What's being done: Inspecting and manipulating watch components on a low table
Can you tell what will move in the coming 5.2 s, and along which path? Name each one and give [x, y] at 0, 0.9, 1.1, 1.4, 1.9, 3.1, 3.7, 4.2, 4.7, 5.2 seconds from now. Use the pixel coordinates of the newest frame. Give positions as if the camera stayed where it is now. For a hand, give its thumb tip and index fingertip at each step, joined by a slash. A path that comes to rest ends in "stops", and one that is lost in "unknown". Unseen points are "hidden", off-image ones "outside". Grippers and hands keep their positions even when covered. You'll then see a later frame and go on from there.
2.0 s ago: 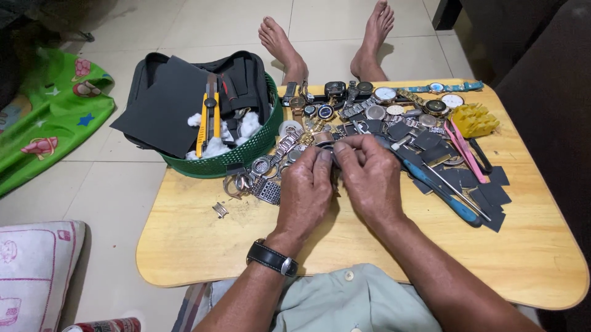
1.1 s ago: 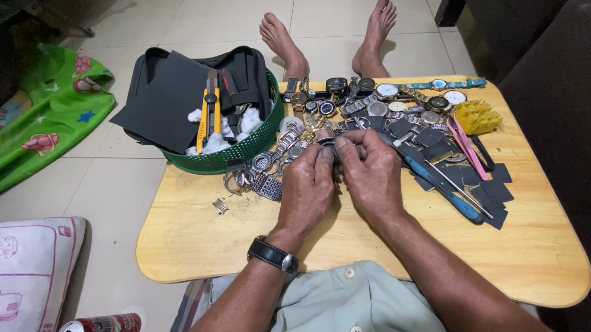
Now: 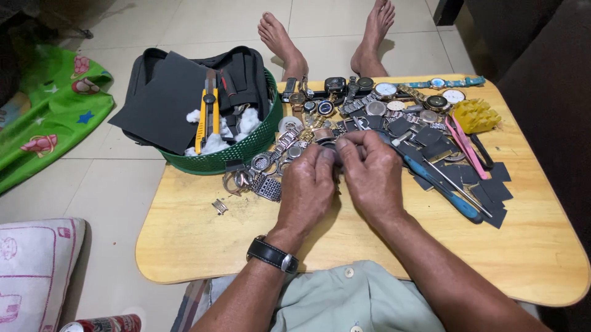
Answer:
small dark sandpaper piece: [337, 153] [336, 155] [336, 154] [336, 154] [346, 139] [341, 154] [339, 152] [342, 147] [345, 152] [343, 146]
right hand: [340, 141]/[338, 139] [341, 144]/[339, 143] [342, 139]/[339, 139] [342, 142]/[337, 142] [354, 125]/[353, 126] [342, 142]/[339, 143] [338, 140]/[337, 145] [347, 134]/[343, 136] [349, 135]/[346, 137] [345, 133]/[345, 134]

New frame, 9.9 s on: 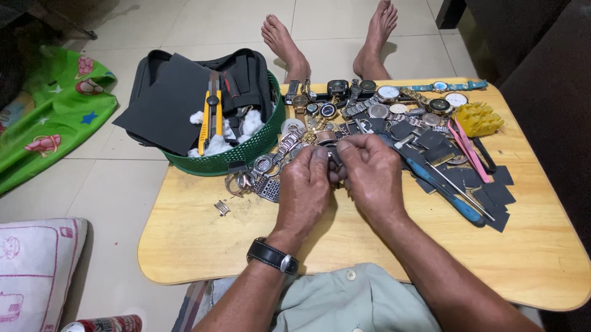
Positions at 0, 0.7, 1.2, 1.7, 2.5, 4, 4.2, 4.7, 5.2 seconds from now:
small dark sandpaper piece: [338, 155] [339, 154] [344, 149] [344, 147] [351, 142] [346, 144] [343, 157] [342, 153] [340, 153]
left hand: [319, 149]/[335, 156] [323, 149]/[337, 157] [326, 140]/[336, 156] [332, 152]/[342, 157] [321, 147]/[340, 156] [330, 152]/[342, 161] stops
right hand: [340, 144]/[338, 142] [343, 142]/[341, 142] [353, 137]/[351, 137] [346, 134]/[347, 135] [360, 130]/[358, 132] [352, 134]/[353, 132] [342, 142]/[342, 139] [345, 141]/[346, 137] [340, 138]/[341, 137]

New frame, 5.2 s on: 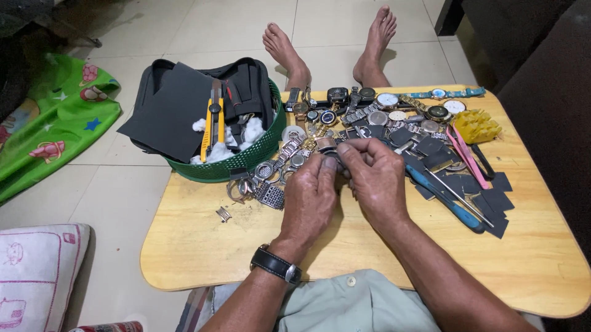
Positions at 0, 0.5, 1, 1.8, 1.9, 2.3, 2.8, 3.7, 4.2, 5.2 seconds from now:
right hand: [340, 146]/[340, 144] [337, 144]/[337, 141] [338, 141]/[339, 139] [343, 145]/[343, 140] [352, 143]/[350, 139] [339, 149]/[342, 150] stops

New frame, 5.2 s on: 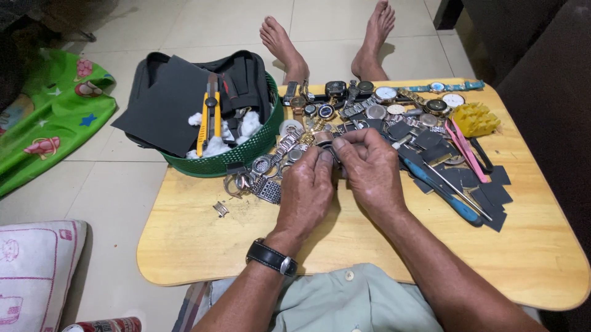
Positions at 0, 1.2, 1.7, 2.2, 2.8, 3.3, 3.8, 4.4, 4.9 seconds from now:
right hand: [336, 141]/[339, 140] [344, 142]/[344, 138] [343, 147]/[344, 142] [344, 144]/[344, 138] [341, 148]/[339, 141] stops

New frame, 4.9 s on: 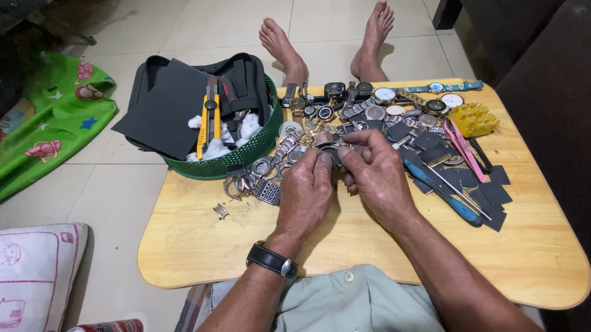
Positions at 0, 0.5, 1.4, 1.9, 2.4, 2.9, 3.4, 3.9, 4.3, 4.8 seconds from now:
left hand: [320, 158]/[333, 163] [323, 158]/[332, 166] [324, 163]/[338, 163] [324, 160]/[335, 163] [325, 161]/[335, 164] [329, 163]/[342, 164] [328, 164]/[341, 167] [330, 165]/[343, 168] [324, 161]/[335, 165] [325, 162]/[335, 165]

